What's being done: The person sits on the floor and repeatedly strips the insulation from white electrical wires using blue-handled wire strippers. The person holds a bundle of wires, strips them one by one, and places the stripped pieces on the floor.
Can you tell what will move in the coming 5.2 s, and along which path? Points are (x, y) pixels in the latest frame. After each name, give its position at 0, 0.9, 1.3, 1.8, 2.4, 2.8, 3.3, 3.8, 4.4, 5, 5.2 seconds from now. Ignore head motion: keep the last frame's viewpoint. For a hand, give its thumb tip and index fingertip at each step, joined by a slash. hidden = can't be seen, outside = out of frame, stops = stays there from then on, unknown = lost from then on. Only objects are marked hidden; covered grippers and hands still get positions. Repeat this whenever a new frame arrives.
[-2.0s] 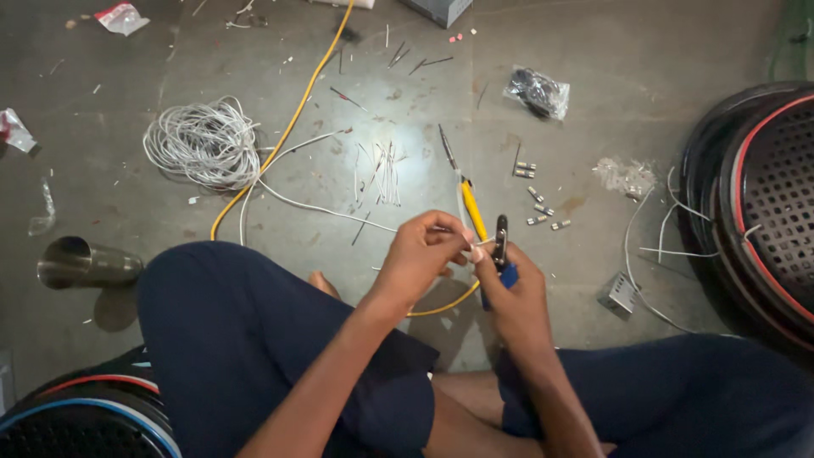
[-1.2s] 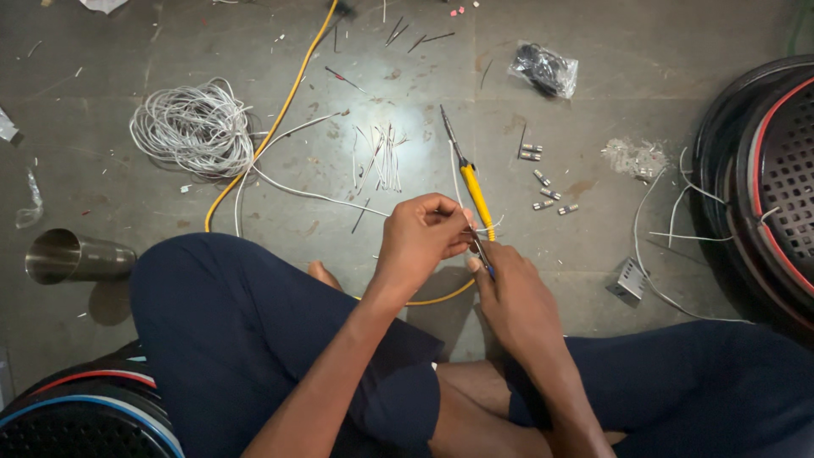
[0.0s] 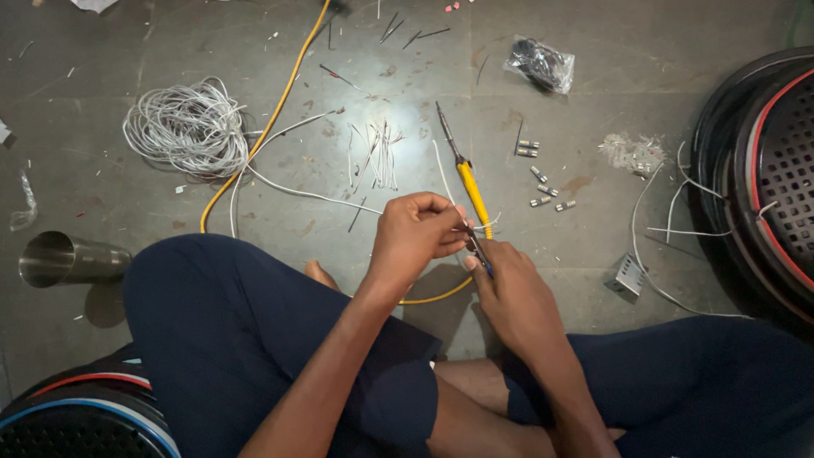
blue-handled wire strippers: (481, 254) (487, 254) (521, 241) (519, 240) (519, 242) (526, 240) (529, 251) (509, 243) (503, 247) (505, 250) (542, 244)
short white wire piece: (450, 192) (444, 189) (474, 199) (503, 198) (512, 210) (493, 215) (495, 223) (468, 221) (470, 223) (472, 222) (465, 216)
left hand: (458, 209)/(461, 218) (456, 204)/(459, 214) (480, 223)/(479, 229) (484, 240)/(480, 233) (491, 243)/(484, 242) (475, 232)/(475, 229) (495, 227)/(494, 206) (482, 217)/(482, 212) (485, 222)/(483, 213) (491, 225)/(473, 223) (485, 215)/(471, 214)
right hand: (470, 263)/(479, 248) (474, 258)/(488, 257) (491, 238)/(487, 240) (493, 242)/(494, 244) (494, 247)/(496, 246) (502, 250)/(508, 249) (512, 242)/(502, 247) (497, 244)/(502, 235) (491, 247)/(497, 227) (492, 245)/(497, 247) (531, 234)/(521, 243)

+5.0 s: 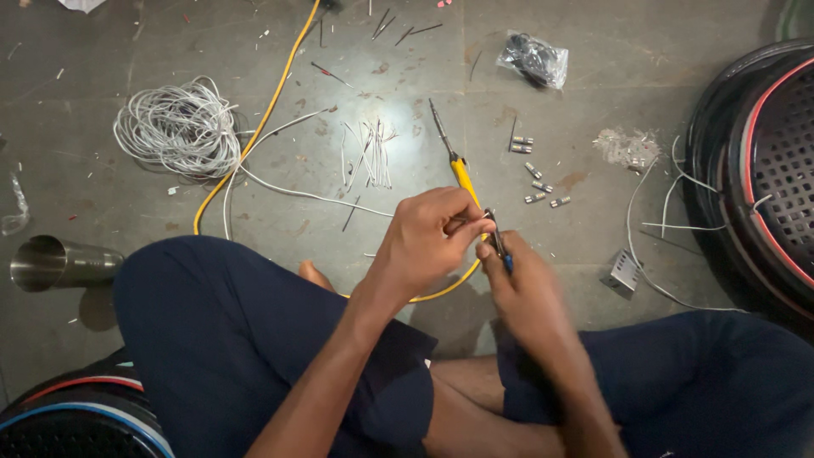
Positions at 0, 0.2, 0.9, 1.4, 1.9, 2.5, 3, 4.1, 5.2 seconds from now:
blue-handled wire strippers: (501, 248) (538, 241) (512, 240) (520, 240) (503, 245) (498, 242) (549, 244) (497, 245) (563, 248)
short white wire piece: (468, 221) (460, 215) (467, 213) (469, 218) (463, 221) (463, 221) (439, 211) (464, 222) (440, 216)
left hand: (487, 224)/(469, 222) (481, 214)/(466, 213) (480, 209)/(483, 210) (484, 215)/(484, 212) (483, 215)/(480, 213) (482, 217)/(478, 215) (465, 198)/(467, 199) (484, 215)/(480, 211) (463, 195)/(459, 198)
right hand: (488, 243)/(493, 245) (527, 232)/(516, 241) (497, 241)/(499, 228) (497, 238)/(495, 231) (491, 248)/(493, 227) (492, 250)/(504, 240) (547, 223)/(531, 227) (487, 246)/(490, 233) (573, 228)/(554, 231)

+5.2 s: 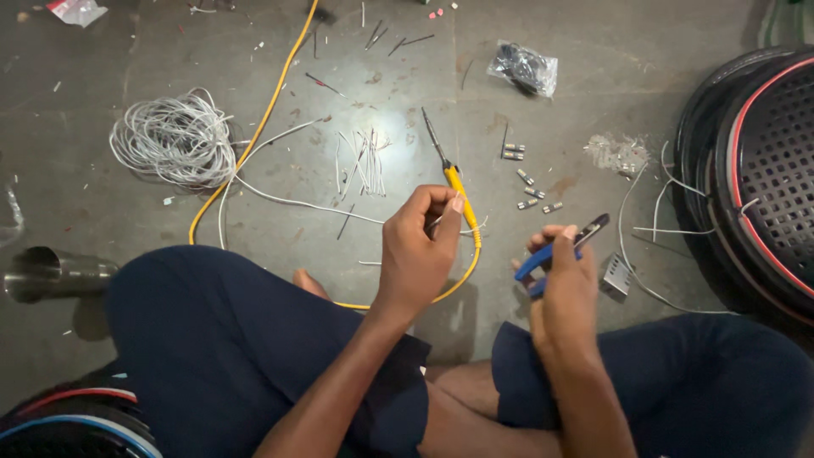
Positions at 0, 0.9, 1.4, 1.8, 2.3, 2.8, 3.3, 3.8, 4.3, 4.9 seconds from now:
blue-handled wire strippers: (560, 252) (547, 248) (538, 247) (538, 246) (533, 249) (532, 249) (506, 252) (504, 253) (511, 251) (488, 266)
short white wire piece: (438, 220) (385, 251) (376, 274) stops
short white wire piece: hidden hidden hidden hidden (345, 163) (318, 160) (416, 197) (470, 208) (479, 238) (451, 185)
left hand: (459, 200)/(455, 202) (398, 226)/(389, 218) (336, 168)/(319, 162) (331, 178)/(323, 181) (342, 149)/(335, 148) (309, 169)/(302, 161) (405, 168)/(413, 173) (458, 198)/(457, 205) (472, 218)/(472, 223) (457, 197)/(464, 206)
right hand: (569, 231)/(551, 234) (562, 231)/(535, 233) (546, 230)/(521, 236) (545, 230)/(521, 237) (539, 231)/(515, 238) (537, 233)/(514, 239) (486, 242)/(473, 244) (471, 254)/(470, 259) (486, 254)/(484, 257) (464, 263)/(464, 257)

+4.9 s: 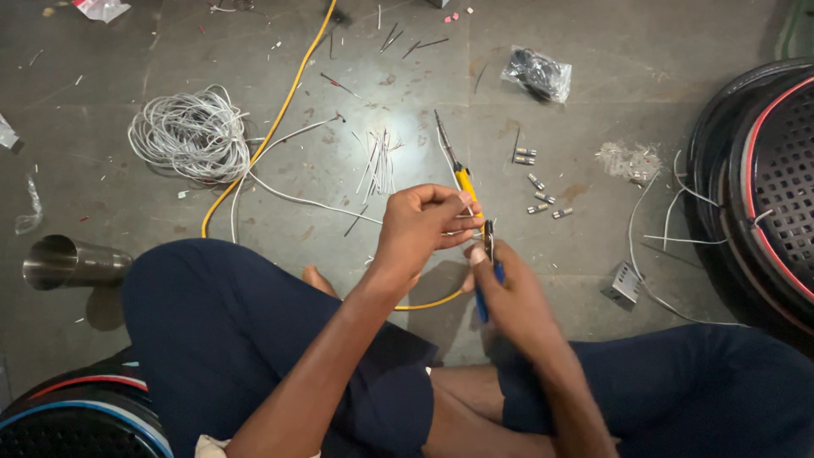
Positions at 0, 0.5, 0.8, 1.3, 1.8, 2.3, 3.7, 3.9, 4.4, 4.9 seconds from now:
blue-handled wire strippers: (491, 263) (484, 258) (484, 257) (502, 259) (525, 243) (527, 245) (513, 249) (514, 249) (514, 250) (541, 252)
short white wire piece: (457, 182) (462, 187) (462, 188) (457, 185) (488, 201) (518, 218) (481, 224) (482, 223) (490, 224) (473, 213)
left hand: (462, 194)/(469, 204) (469, 203)/(473, 210) (470, 205)/(474, 214) (464, 197)/(471, 204) (494, 222)/(489, 231) (499, 240)/(487, 233) (501, 219)/(489, 217) (501, 220)/(490, 218) (508, 219)/(496, 217) (492, 203)/(490, 206)
right hand: (468, 259)/(468, 254) (476, 263)/(480, 243) (478, 262)/(481, 242) (474, 257)/(481, 256) (497, 240)/(496, 245) (503, 241)/(509, 242) (501, 250)/(503, 242) (500, 251)/(507, 249) (497, 253)/(488, 246) (531, 239)/(527, 241)

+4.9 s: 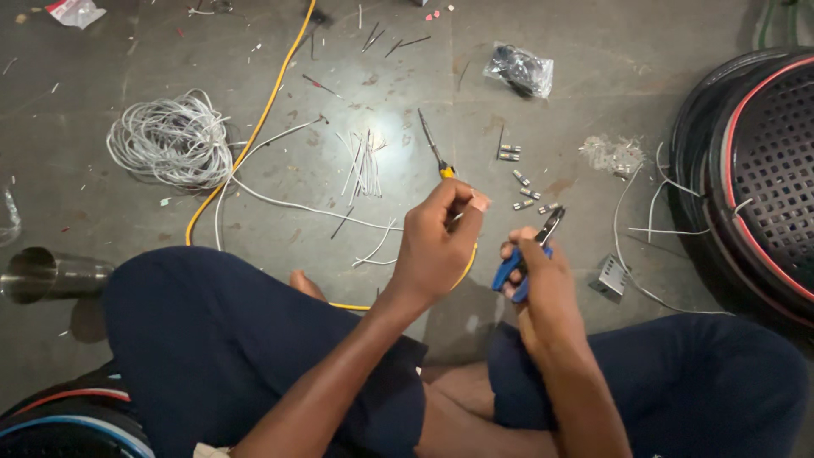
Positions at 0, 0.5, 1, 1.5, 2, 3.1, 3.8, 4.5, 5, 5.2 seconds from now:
blue-handled wire strippers: (532, 249) (521, 235) (506, 232) (526, 249) (553, 244) (542, 244) (501, 242) (481, 255) stops
short white wire piece: (462, 212) (464, 214) (466, 221) (488, 211) (412, 213) (362, 266) stops
short white wire piece: hidden hidden hidden hidden hidden (331, 155) (448, 200) (441, 198) stops
left hand: (482, 201)/(480, 205) (483, 210)/(484, 201) (488, 217)/(485, 211) (501, 207)/(493, 205) (431, 210)/(427, 209) (347, 173)/(330, 171) (465, 224)/(470, 231) (449, 208)/(458, 216) stops
right hand: (522, 236)/(518, 238) (513, 240)/(520, 208) (505, 245)/(508, 212) (512, 241)/(505, 241) (559, 228)/(543, 228) (539, 231)/(525, 229) (478, 239)/(472, 243) (475, 262)/(481, 244) stops

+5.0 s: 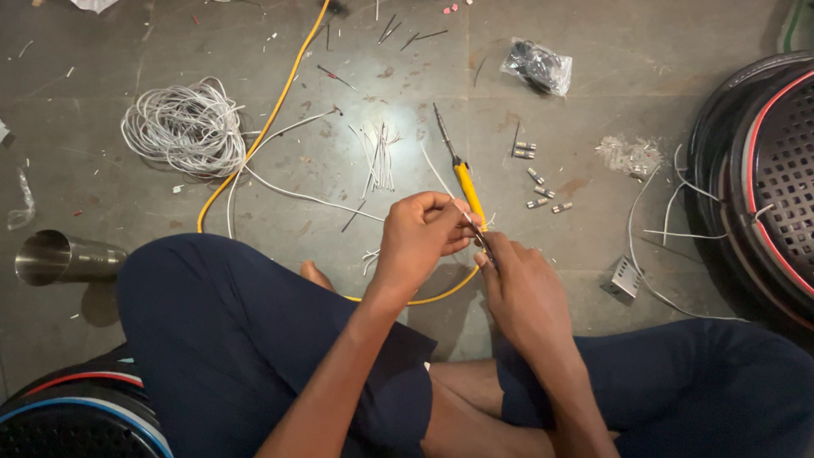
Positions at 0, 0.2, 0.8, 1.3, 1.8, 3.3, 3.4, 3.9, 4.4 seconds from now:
blue-handled wire strippers: (488, 252) (489, 253) (514, 241) (524, 240) (551, 239) (506, 243) (506, 241) (506, 242) (507, 255)
short white wire piece: (448, 190) (447, 190) (471, 192) (513, 202) (477, 190) (473, 222) (473, 222) (476, 222) (467, 207)
left hand: (458, 205)/(466, 211) (457, 201)/(466, 209) (476, 215)/(483, 219) (489, 233)/(489, 225) (465, 199)/(460, 199) (492, 210)/(486, 207) (493, 211)/(486, 208) (494, 214)/(483, 213) (479, 200)/(475, 193)
right hand: (481, 259)/(489, 241) (478, 258)/(491, 245) (488, 236)/(488, 235) (500, 234)/(499, 237) (524, 240)/(530, 237) (498, 244)/(498, 229) (498, 244)/(498, 226) (496, 246)/(501, 239) (510, 237)/(488, 244)

